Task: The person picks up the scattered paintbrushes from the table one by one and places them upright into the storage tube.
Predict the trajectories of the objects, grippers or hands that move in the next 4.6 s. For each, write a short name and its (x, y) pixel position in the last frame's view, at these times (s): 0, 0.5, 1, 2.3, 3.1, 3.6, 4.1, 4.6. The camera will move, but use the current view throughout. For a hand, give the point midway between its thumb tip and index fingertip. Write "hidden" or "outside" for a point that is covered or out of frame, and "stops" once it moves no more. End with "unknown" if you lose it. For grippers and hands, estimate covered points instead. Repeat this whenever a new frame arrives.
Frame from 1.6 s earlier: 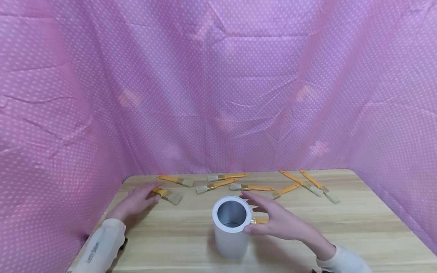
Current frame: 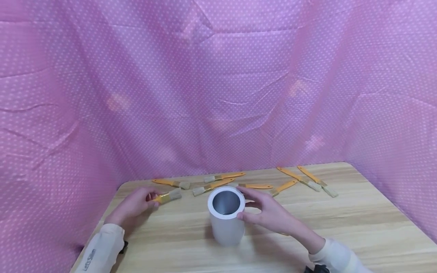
white cylindrical storage tube: (227, 217) (226, 216) (225, 216) (219, 215) stops
wide orange-handled paintbrush: (160, 200) (168, 186) (179, 184) (201, 174) (214, 187) (219, 200) stops
left hand: (158, 200) (162, 189) (176, 186) (198, 178) (204, 182) (185, 169) (174, 170) (169, 184)
right hand: (234, 200) (234, 200) (232, 201) (224, 199) stops

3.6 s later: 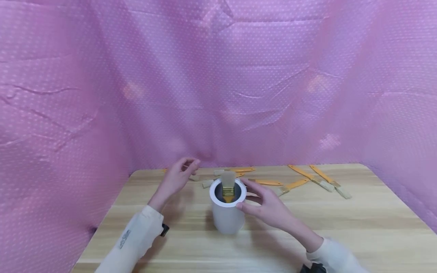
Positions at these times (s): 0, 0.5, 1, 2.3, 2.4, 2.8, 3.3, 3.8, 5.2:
orange-handled paintbrush: (191, 177) (191, 177) (184, 176) (188, 166) (189, 166) (192, 165) (208, 170) (209, 162) (195, 182)
left hand: (196, 161) (185, 160) (180, 173) (183, 170) (184, 169) (189, 168) (204, 171) (206, 166) (221, 185)

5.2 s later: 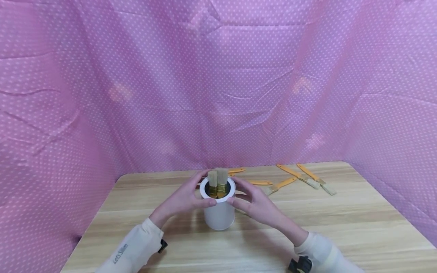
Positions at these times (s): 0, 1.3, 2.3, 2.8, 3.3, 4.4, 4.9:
white cylindrical storage tube: (218, 203) (193, 198) (190, 194) (190, 194) stops
orange-handled paintbrush: hidden (259, 216) (256, 216) (254, 211) (231, 184) (183, 168) (182, 181)
left hand: (211, 184) (184, 181) stops
right hand: (226, 187) (253, 206) (249, 214) (246, 207) (228, 183) (181, 168) (182, 171)

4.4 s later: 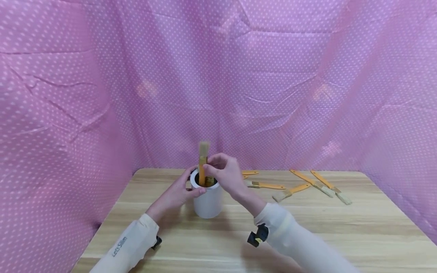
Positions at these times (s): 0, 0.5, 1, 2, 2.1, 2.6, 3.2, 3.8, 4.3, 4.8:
orange-handled paintbrush: (203, 165) (201, 177) (210, 182) stops
orange-handled paintbrush: (263, 185) (263, 185) (263, 185) (263, 185) (263, 185) (261, 184) (262, 187) (256, 177) (250, 169) (239, 153)
right hand: (202, 165) (202, 167) (225, 164) (260, 177) (260, 179) (259, 185) (259, 186) (256, 178) (248, 169) (237, 156)

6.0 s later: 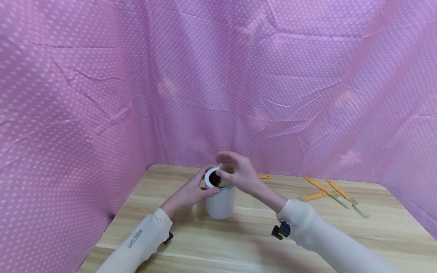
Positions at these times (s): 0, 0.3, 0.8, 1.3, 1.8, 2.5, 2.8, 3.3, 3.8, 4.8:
orange-handled paintbrush: (263, 177) (263, 177) (263, 177) (263, 177) (263, 177) (252, 174) (251, 173) (255, 174) (254, 165) (231, 134)
right hand: (214, 164) (227, 157) (243, 159) (245, 165) (254, 173) (259, 179) (261, 179) (262, 180) (258, 175) (227, 150)

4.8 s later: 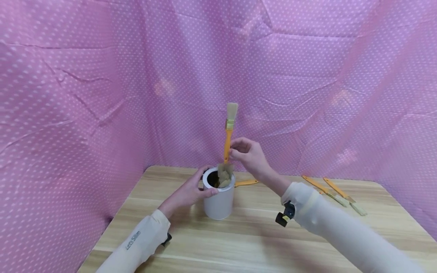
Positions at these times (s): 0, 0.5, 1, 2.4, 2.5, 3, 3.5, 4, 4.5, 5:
orange-handled paintbrush: (229, 133) (220, 143) (216, 175) stops
orange-handled paintbrush: (240, 184) (240, 184) (240, 184) (240, 184) (240, 184) (239, 184) (239, 188) (240, 190) (241, 186) (241, 165)
right hand: (225, 150) (219, 158) (221, 155) (238, 179) (237, 181) (236, 185) (236, 189) (238, 193) (239, 189) (239, 167)

